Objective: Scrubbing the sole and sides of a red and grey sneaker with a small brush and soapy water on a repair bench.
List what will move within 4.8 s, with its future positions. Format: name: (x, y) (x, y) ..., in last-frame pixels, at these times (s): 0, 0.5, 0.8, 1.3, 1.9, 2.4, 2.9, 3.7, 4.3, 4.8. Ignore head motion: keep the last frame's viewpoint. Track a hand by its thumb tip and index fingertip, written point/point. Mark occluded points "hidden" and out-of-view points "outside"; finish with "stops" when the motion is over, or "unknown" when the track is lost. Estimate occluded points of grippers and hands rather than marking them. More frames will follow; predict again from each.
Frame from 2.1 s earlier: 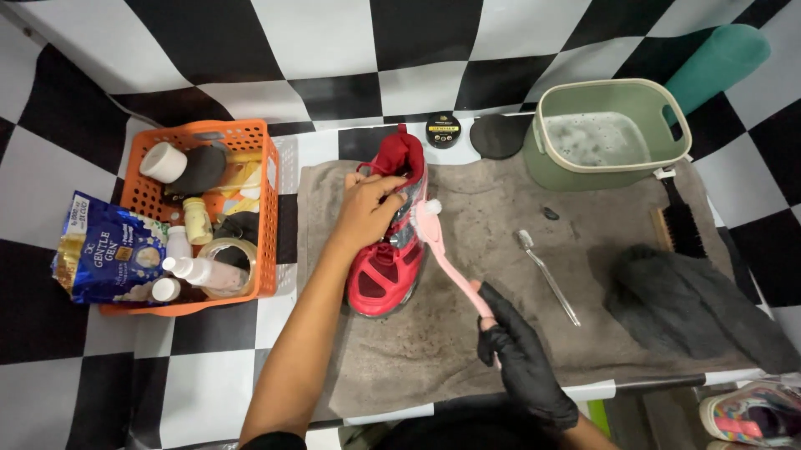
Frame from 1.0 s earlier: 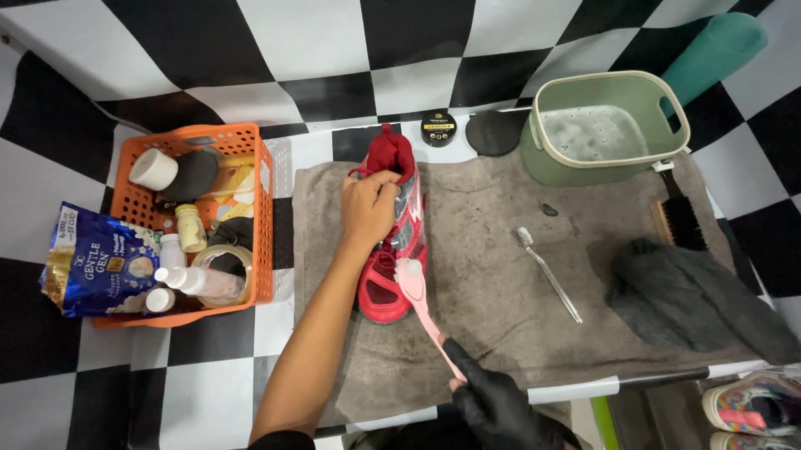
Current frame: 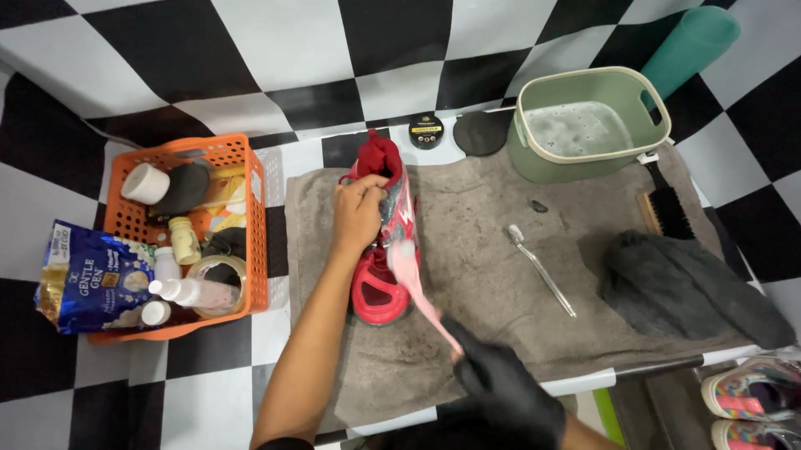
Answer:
red and grey sneaker: (390, 233) (387, 232) (385, 232) (380, 231) (379, 231) (376, 231) (368, 229) (357, 231) stops
pink long-handled scrub brush: (424, 306) (434, 275) (433, 301) (436, 321) (423, 320) (422, 346) (414, 345) (405, 268) (402, 272) (410, 258)
left hand: (376, 189)/(394, 185) (372, 190)/(387, 186) (371, 191)/(382, 192) (360, 191)/(370, 192) (357, 192)/(366, 196) (349, 191)/(358, 195) (335, 192)/(348, 191) (321, 189)/(334, 188) (337, 191)/(350, 183) (328, 190)/(343, 188)
right hand: (456, 358)/(440, 313) (458, 321)/(445, 281) (458, 346)/(445, 305) (471, 369)/(451, 325) (452, 375)/(442, 332) (458, 402)/(439, 354) (449, 400)/(430, 349) (429, 308)/(414, 271) (427, 307)/(413, 280) (437, 291)/(422, 258)

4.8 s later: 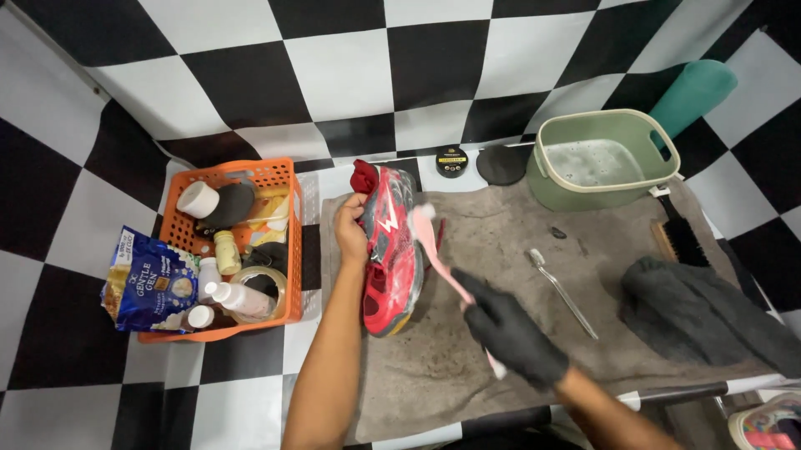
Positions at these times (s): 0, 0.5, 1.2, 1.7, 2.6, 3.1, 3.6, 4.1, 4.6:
red and grey sneaker: (390, 247) (396, 249) (399, 248) (401, 248) (392, 246) (396, 248) (406, 250) (415, 253) (418, 249)
pink long-handled scrub brush: (442, 269) (636, 177) (643, 158) (622, 193) (438, 236) (426, 209) (434, 218) (435, 241) (488, 329)
left hand: (364, 209)/(377, 207) (368, 205)/(376, 208) (371, 206)/(383, 208) (369, 208)/(383, 201) (345, 201)/(372, 194) (341, 200)/(375, 193) (358, 207)/(391, 201) (383, 207)/(410, 213) (384, 205)/(417, 208)
right hand: (467, 299)/(452, 269) (656, 216)/(640, 185) (667, 190)/(656, 165) (646, 226)/(643, 196) (459, 254)/(447, 235) (447, 234)/(438, 214) (459, 259)/(448, 228) (464, 292)/(453, 252) (519, 376)/(501, 339)

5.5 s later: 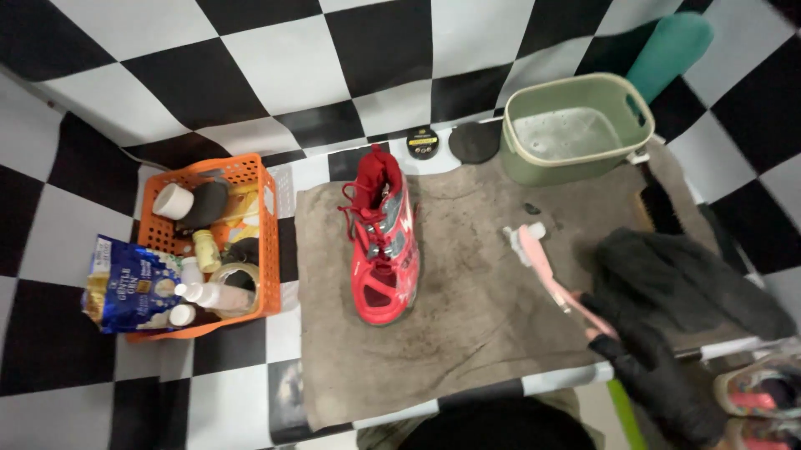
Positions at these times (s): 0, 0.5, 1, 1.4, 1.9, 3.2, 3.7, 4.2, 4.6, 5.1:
red and grey sneaker: (383, 238) (383, 238) (383, 238) (383, 238) (383, 238) (425, 183) (391, 170) (388, 189) stops
pink long-handled scrub brush: (557, 288) (596, 276) (621, 260) (594, 134) (596, 135) (532, 264) (475, 278) (431, 257) (408, 236) (415, 264)
left hand: outside/(251, 415) (227, 374)/(228, 357) unknown
right hand: (590, 337)/(579, 300) (621, 329)/(618, 289) (645, 308)/(636, 263) (608, 153)/(602, 140) (617, 146)/(609, 133) (558, 315)/(548, 280) (500, 329)/(494, 292) (454, 301)/(442, 272) (441, 290)/(429, 252) (448, 318)/(435, 279)

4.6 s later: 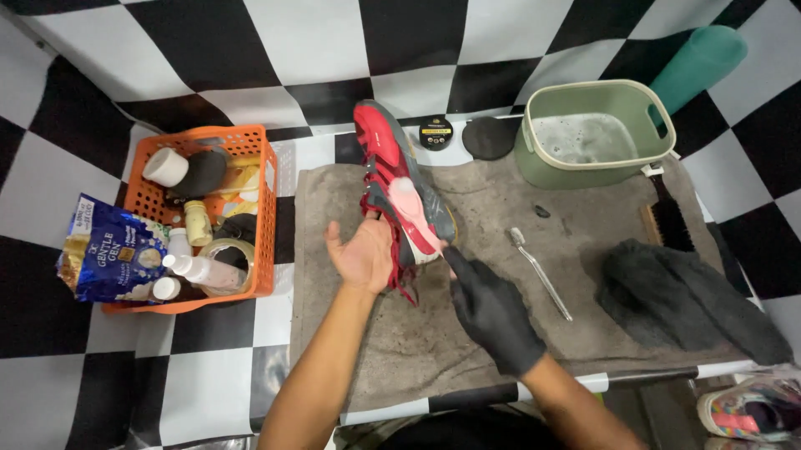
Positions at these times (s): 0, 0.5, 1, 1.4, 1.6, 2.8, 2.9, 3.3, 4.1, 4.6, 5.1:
pink long-handled scrub brush: (427, 233) (429, 262) (458, 252) (443, 220) (451, 234) (421, 219) (447, 248) (401, 208) (587, 152) (596, 145) (710, 80)
left hand: (334, 224)/(379, 196) (331, 222)/(384, 196) (334, 222)/(384, 198) (331, 222)/(379, 203) (326, 222)/(378, 201) (317, 220)/(378, 204) (316, 221)/(378, 205) (320, 223)/(383, 204) (340, 220)/(385, 214) stops
right hand: (456, 292)/(448, 252) (458, 322)/(449, 280) (483, 309)/(473, 267) (467, 268)/(455, 238) (482, 279)/(465, 247) (450, 260)/(441, 237) (478, 293)/(466, 270) (433, 240)/(416, 216) (610, 152)/(603, 152) (617, 149)/(606, 144) (737, 125)/(736, 94)

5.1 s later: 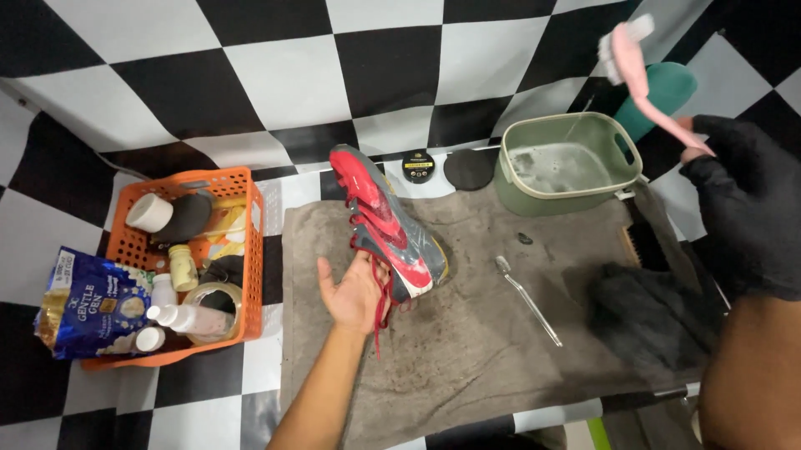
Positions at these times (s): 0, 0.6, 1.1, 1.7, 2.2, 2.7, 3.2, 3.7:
pink long-handled scrub brush: (658, 116) (582, 197) (574, 207) (398, 224) (395, 233) (432, 278) (435, 287) (404, 262)
right hand: (686, 156)/(683, 128) (601, 223)/(595, 194) (590, 248)/(584, 216) (431, 255)/(416, 232) (430, 264)/(411, 235) (471, 313)/(449, 281) (479, 328)/(456, 293) (440, 289)/(420, 265)

